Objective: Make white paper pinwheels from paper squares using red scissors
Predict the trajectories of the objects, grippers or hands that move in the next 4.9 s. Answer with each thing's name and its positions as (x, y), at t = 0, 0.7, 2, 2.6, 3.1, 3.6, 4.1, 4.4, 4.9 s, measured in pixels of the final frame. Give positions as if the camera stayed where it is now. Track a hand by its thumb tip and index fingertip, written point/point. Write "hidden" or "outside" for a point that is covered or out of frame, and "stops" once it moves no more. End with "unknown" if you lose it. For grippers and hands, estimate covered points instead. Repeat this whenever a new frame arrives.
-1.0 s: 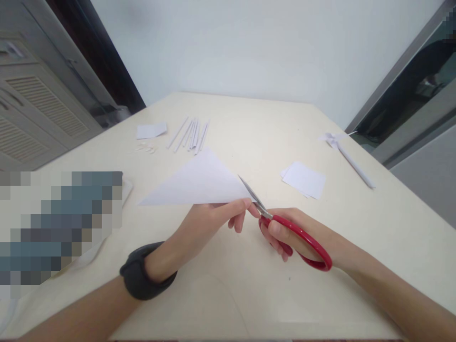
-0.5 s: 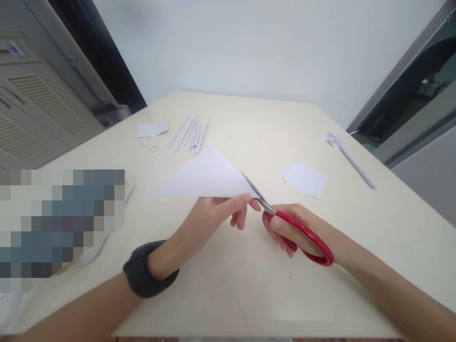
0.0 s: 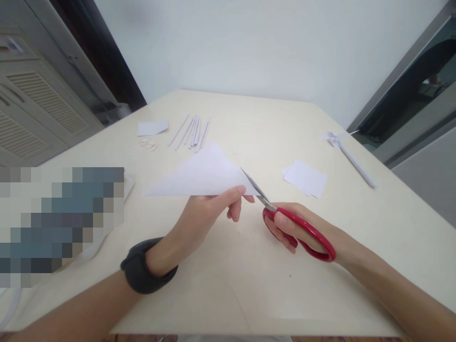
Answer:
red-handled scissors: (288, 218) (288, 219) (288, 208) (287, 201) (289, 203) (293, 212) (288, 223) stops
white paper folded into a triangle: (208, 177) (214, 184) (223, 186) (242, 206) (237, 201) (219, 187) stops
left hand: (243, 188)/(233, 219) (248, 194)/(236, 226) (256, 202)/(242, 232) (268, 234)/(261, 256) (260, 207)/(254, 225) (243, 190)/(232, 217) (246, 190)/(238, 227) stops
right hand: (271, 217)/(286, 239) (268, 220)/(285, 238) (269, 207)/(288, 235) (269, 217)/(277, 220) (271, 218)/(281, 223) (286, 214)/(286, 233) (270, 224)/(282, 238) (264, 228)/(284, 238) (269, 224)/(280, 242)

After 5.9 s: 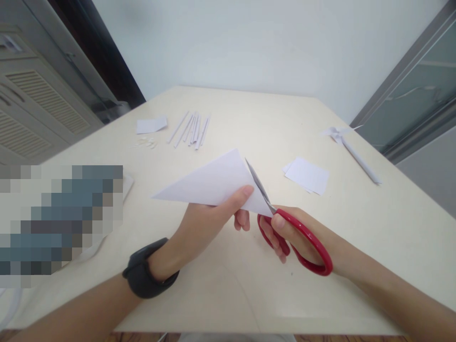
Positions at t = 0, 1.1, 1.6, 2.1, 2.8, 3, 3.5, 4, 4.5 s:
red-handled scissors: (287, 219) (314, 194) (291, 219) (289, 219) (286, 220) (288, 215) (294, 202) (299, 198) (311, 178)
white paper folded into a triangle: (219, 184) (221, 184) (217, 182) (218, 182) (218, 182) (217, 181) (220, 190) (224, 190) (247, 166)
left hand: (250, 189)/(242, 223) (253, 193)/(243, 223) (248, 191)/(240, 221) (248, 190)/(240, 221) (249, 190)/(240, 218) (249, 189)/(240, 219) (257, 199)/(246, 229) (260, 206)/(247, 234) (245, 184)/(237, 200)
right hand: (269, 224)/(279, 248) (312, 183)/(291, 210) (273, 220)/(284, 236) (266, 225)/(283, 239) (265, 226)/(275, 248) (268, 219)/(279, 245) (270, 218)/(280, 219) (275, 210)/(284, 216) (289, 191)/(301, 200)

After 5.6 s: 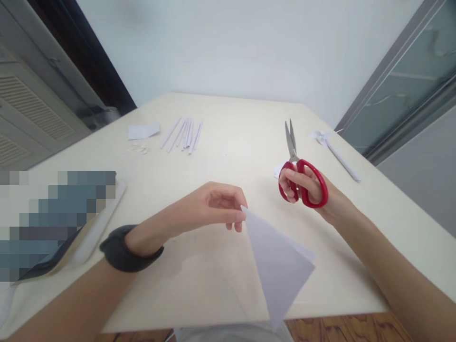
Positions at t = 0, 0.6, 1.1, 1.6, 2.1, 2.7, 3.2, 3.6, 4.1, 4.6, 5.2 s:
red-handled scissors: (299, 168) (269, 205) (269, 206) (274, 210) (270, 211) (269, 210) (269, 212) (278, 201) (272, 210) stops
white paper folded into a triangle: (276, 261) (265, 264) (245, 262) (248, 232) (249, 232) (249, 232) (248, 234) (247, 232) (248, 229) stops
left hand: (248, 215)/(244, 217) (252, 222)/(250, 226) (254, 217)/(249, 225) (241, 190)/(238, 200) (242, 189)/(237, 201) (241, 189)/(238, 201) (241, 189)/(238, 201) (240, 187)/(236, 197) stops
right hand: (288, 172)/(292, 193) (260, 230)/(265, 223) (257, 226)/(266, 223) (264, 220)/(272, 226) (256, 221)/(261, 225) (255, 220)/(264, 227) (254, 223)/(269, 231) (266, 203)/(279, 221) (258, 217)/(269, 227) (257, 220)/(270, 228) (256, 220)/(271, 231)

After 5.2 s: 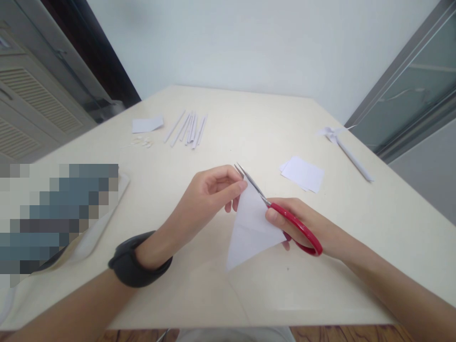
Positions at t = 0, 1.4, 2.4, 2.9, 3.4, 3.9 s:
red-handled scissors: (278, 210) (278, 199) (282, 207) stops
white paper folded into a triangle: (254, 229) (247, 213) (243, 209) stops
left hand: (247, 184)/(241, 197) (256, 195)/(257, 195) (251, 187)/(255, 188) (249, 185)/(253, 188) (248, 188)/(257, 182) (248, 188)/(256, 182)
right hand: (263, 221)/(277, 233) (265, 215)/(279, 219) (267, 218)/(283, 228) (267, 220)/(282, 231) (267, 219)/(284, 234) (267, 218)/(286, 238)

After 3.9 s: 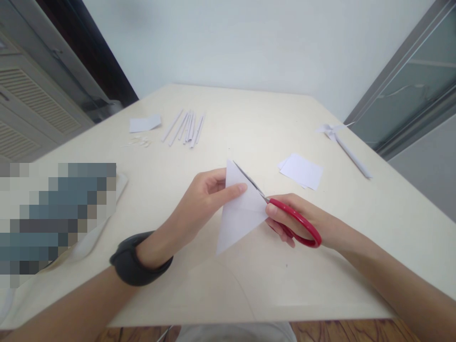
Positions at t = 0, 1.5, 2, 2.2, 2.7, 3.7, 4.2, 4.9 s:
red-handled scissors: (277, 204) (295, 183) (280, 205) (281, 205) (278, 205) (278, 205) (287, 188) (291, 178)
white paper folded into a triangle: (239, 207) (228, 185) (228, 185) (227, 185) (228, 187) (227, 188) (236, 197) (236, 197)
left hand: (246, 186)/(254, 180) (245, 189)/(246, 187) (244, 188)/(248, 182) (244, 189)/(247, 182) (245, 189)/(247, 182) (248, 185)/(246, 187) (259, 202)/(259, 199) (262, 203)/(258, 200)
right hand: (265, 215)/(285, 235) (292, 176)/(290, 208) (269, 211)/(280, 224) (271, 209)/(281, 224) (266, 214)/(279, 224) (264, 214)/(286, 225) (271, 193)/(288, 214) (287, 181)/(284, 201)

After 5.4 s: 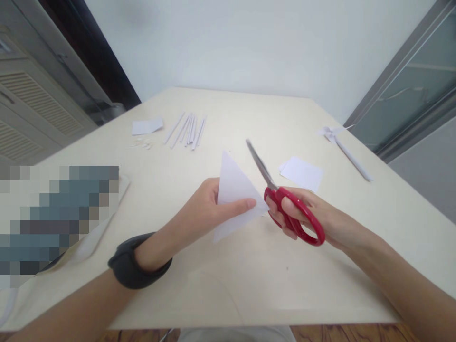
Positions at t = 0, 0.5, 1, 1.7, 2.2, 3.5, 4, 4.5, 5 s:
red-handled scissors: (283, 196) (284, 205) (280, 209) (278, 208) (278, 209) (270, 200) (271, 203) stops
white paper folded into a triangle: (234, 198) (233, 195) (233, 195) (233, 196) (233, 195) (241, 206) (242, 208) (250, 194) (252, 188)
left hand: (256, 204)/(256, 201) (256, 198)/(255, 194) (254, 199)/(254, 194) (248, 203)/(253, 195) (250, 201)/(253, 191) (262, 209)/(260, 205) (263, 208)/(258, 207) (261, 200)/(252, 172) (261, 213)/(254, 170)
right hand: (276, 198)/(281, 220) (278, 210)/(281, 225) (264, 217)/(283, 224) (263, 214)/(282, 225) (264, 217)/(283, 234) (275, 204)/(265, 199) (265, 216)/(274, 223) (268, 205)/(281, 213) (271, 196)/(280, 207)

